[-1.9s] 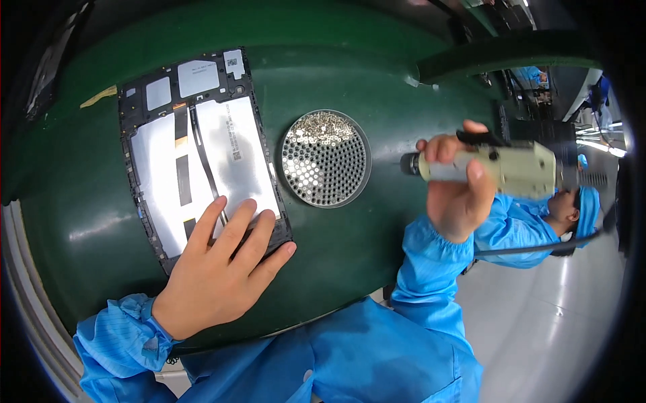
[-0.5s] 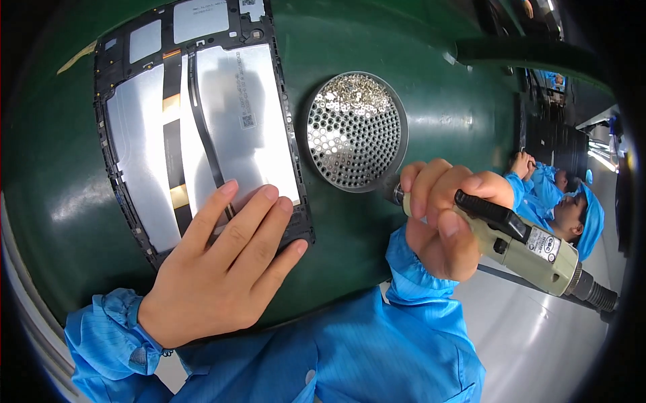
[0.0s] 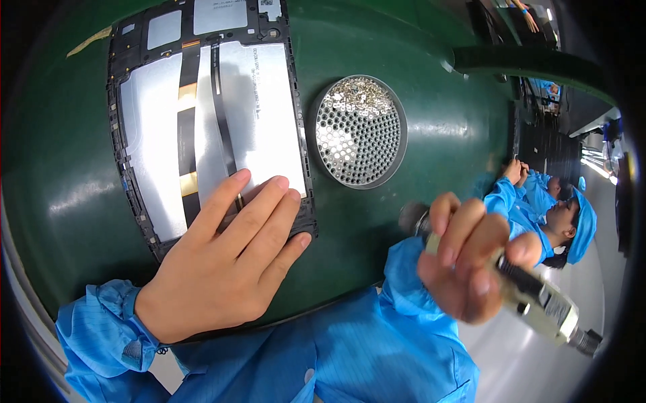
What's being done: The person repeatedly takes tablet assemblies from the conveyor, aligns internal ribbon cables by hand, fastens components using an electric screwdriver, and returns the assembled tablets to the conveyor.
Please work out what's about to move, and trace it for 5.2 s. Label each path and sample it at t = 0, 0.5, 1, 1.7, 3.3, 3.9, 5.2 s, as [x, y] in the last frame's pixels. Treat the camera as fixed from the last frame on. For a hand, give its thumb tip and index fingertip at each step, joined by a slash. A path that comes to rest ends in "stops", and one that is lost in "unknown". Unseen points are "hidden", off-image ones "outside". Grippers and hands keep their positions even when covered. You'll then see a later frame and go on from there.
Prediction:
pale green electric screwdriver: [510, 284] [454, 320] [449, 318] [511, 247] [515, 287] [403, 377] [525, 252]
black tablet assembly with silver back and ribbon cables: [207, 123] [208, 128] [209, 128] [205, 122] [208, 118] [191, 126] [202, 124]
left hand: [269, 261]/[295, 238] [284, 256]/[298, 236] [289, 256]/[299, 235] [265, 259]/[289, 243] [257, 264]/[272, 250] [263, 267]/[265, 253] [258, 254]/[277, 246]
right hand: [474, 288]/[527, 248] [400, 346]/[437, 306] [373, 325]/[428, 297] [463, 244]/[501, 196] [465, 281]/[509, 238] [322, 355]/[375, 348] [504, 243]/[543, 201]

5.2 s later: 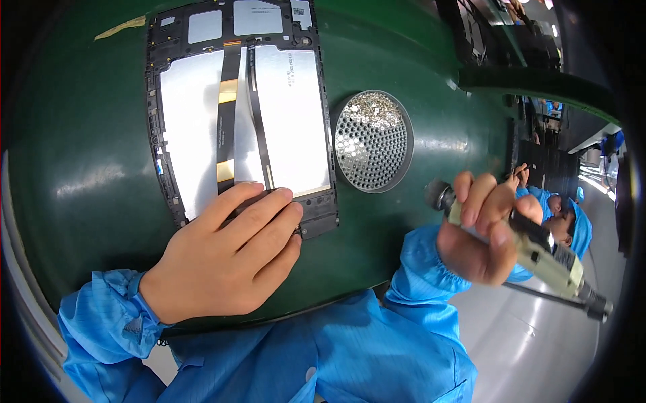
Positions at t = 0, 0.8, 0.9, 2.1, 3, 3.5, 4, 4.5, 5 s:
pale green electric screwdriver: [520, 247] [516, 195] [516, 194] [508, 190] [507, 216] [500, 195] [497, 196] [510, 196] [491, 182]
black tablet assembly with silver back and ribbon cables: [239, 119] [259, 113] [260, 113] outside hidden hidden hidden hidden hidden
black tablet assembly with silver back and ribbon cables: hidden hidden hidden [438, 12] [438, 12] [438, 12] [438, 12] [438, 12] outside
left hand: [273, 249]/[292, 241] [271, 251]/[289, 229] [270, 251]/[288, 230] [201, 23]/[223, 0] [248, 98]/[267, 67] unknown
right hand: [500, 240]/[534, 201] [495, 179]/[508, 150] [495, 179]/[508, 150] [476, 166]/[494, 151] [432, 191]/[466, 162] [426, 173]/[459, 142] [428, 177]/[459, 139] [480, 176]/[499, 155] [461, 161]/[481, 150]

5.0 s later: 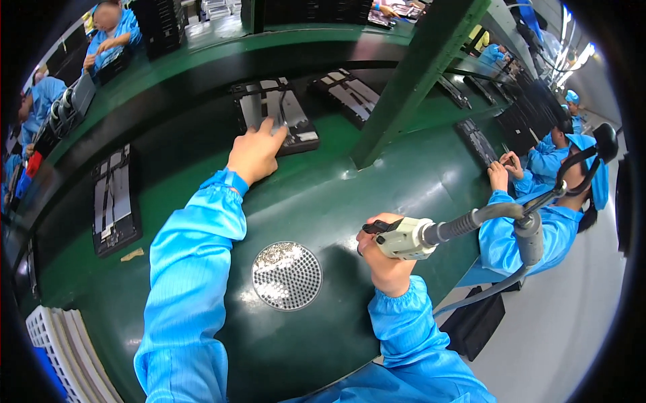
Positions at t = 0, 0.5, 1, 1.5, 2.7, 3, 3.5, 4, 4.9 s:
pale green electric screwdriver: [404, 238] [395, 238] [409, 235] [402, 243] [242, 351] [236, 344] [306, 301] [312, 308] [275, 327]
black tablet assembly with silver back and ribbon cables: [274, 115] [228, 167] [192, 291] [191, 288] [200, 284] [204, 284] [201, 280] stops
left hand: [274, 162]/[284, 133] [193, 215]/[200, 180] [204, 350]/[194, 328] [242, 333]/[234, 320] [245, 347]/[245, 333] [245, 348]/[249, 333] [256, 341]/[253, 326] [250, 334]/[257, 321] [251, 334]/[256, 322]
right hand: [361, 243]/[372, 222] [356, 245]/[366, 223] [363, 241]/[367, 217] [357, 245]/[363, 222] [246, 359]/[237, 332] [242, 353]/[235, 327] [301, 305]/[301, 267] [308, 317]/[299, 288] [277, 342]/[271, 311]

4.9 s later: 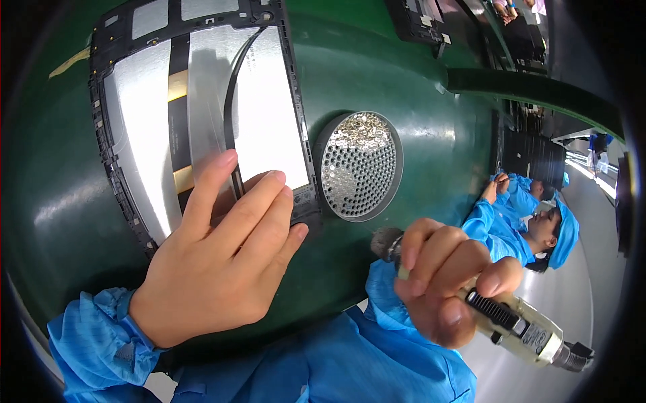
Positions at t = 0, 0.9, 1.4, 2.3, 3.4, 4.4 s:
pale green electric screwdriver: [490, 307] [456, 309] [486, 295] [480, 289] [408, 392] [511, 299]
black tablet assembly with silver back and ribbon cables: [200, 116] [199, 121] [188, 124] [184, 128] [177, 141] [180, 131]
left hand: [273, 251]/[287, 232] [281, 253]/[287, 232] [269, 256]/[281, 238] [264, 260]/[280, 244] [243, 273]/[245, 279] [252, 261]/[258, 245]
right hand: [445, 320]/[492, 283] [391, 304]/[439, 272] [454, 293]/[495, 254] [422, 279]/[457, 239] [332, 370]/[388, 355] [472, 279]/[515, 251]

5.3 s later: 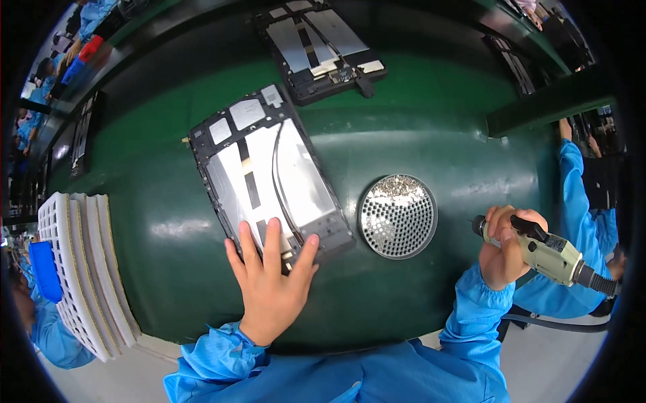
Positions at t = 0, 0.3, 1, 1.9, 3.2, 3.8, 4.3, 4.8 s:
pale green electric screwdriver: [535, 250] [532, 249] [523, 210] [524, 210] [462, 258] [454, 259] [462, 272] [394, 311]
black tablet assembly with silver back and ribbon cables: [264, 179] [213, 84] [183, 75] [183, 75] hidden hidden hidden hidden
black tablet assembly with silver back and ribbon cables: [318, 48] [318, 48] [288, 25] [288, 219] [290, 185] [291, 187] stops
left hand: [300, 267]/[309, 238] [217, 152]/[225, 121] [249, 79]/[268, 44] [301, 302]/[314, 293] [322, 285]/[338, 274] [323, 284]/[341, 276] [326, 283]/[340, 275] [330, 285]/[341, 273]
right hand: [504, 232]/[524, 213] [499, 231]/[520, 211] [489, 209]/[505, 172] [496, 201]/[503, 169] [429, 260]/[445, 217] [425, 258]/[435, 219] [440, 276]/[465, 228] [365, 318]/[395, 292]

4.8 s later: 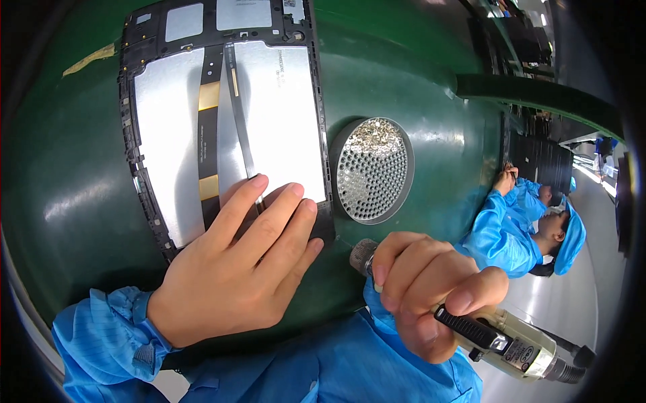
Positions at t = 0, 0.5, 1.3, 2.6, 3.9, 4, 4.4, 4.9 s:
pale green electric screwdriver: [472, 322] [466, 326] [501, 230] [445, 361] [524, 241] [519, 239] [516, 233] [493, 211]
black tablet assembly with silver back and ribbon cables: [224, 126] [227, 125] [226, 125] [232, 123] [223, 120] [222, 119] [213, 116] [220, 43]
left hand: [292, 264]/[305, 245] [292, 264]/[304, 244] [288, 259]/[305, 244] [278, 263]/[274, 260] [278, 266]/[270, 258] [278, 268]/[270, 260] [267, 273]/[262, 261] [217, 197]/[232, 170]
right hand: [422, 335]/[465, 298] [398, 317]/[446, 289] [448, 210]/[484, 168] [369, 354]/[424, 339] [488, 222]/[513, 196] [487, 216]/[510, 189] [481, 208]/[505, 187] [465, 193]/[487, 178]

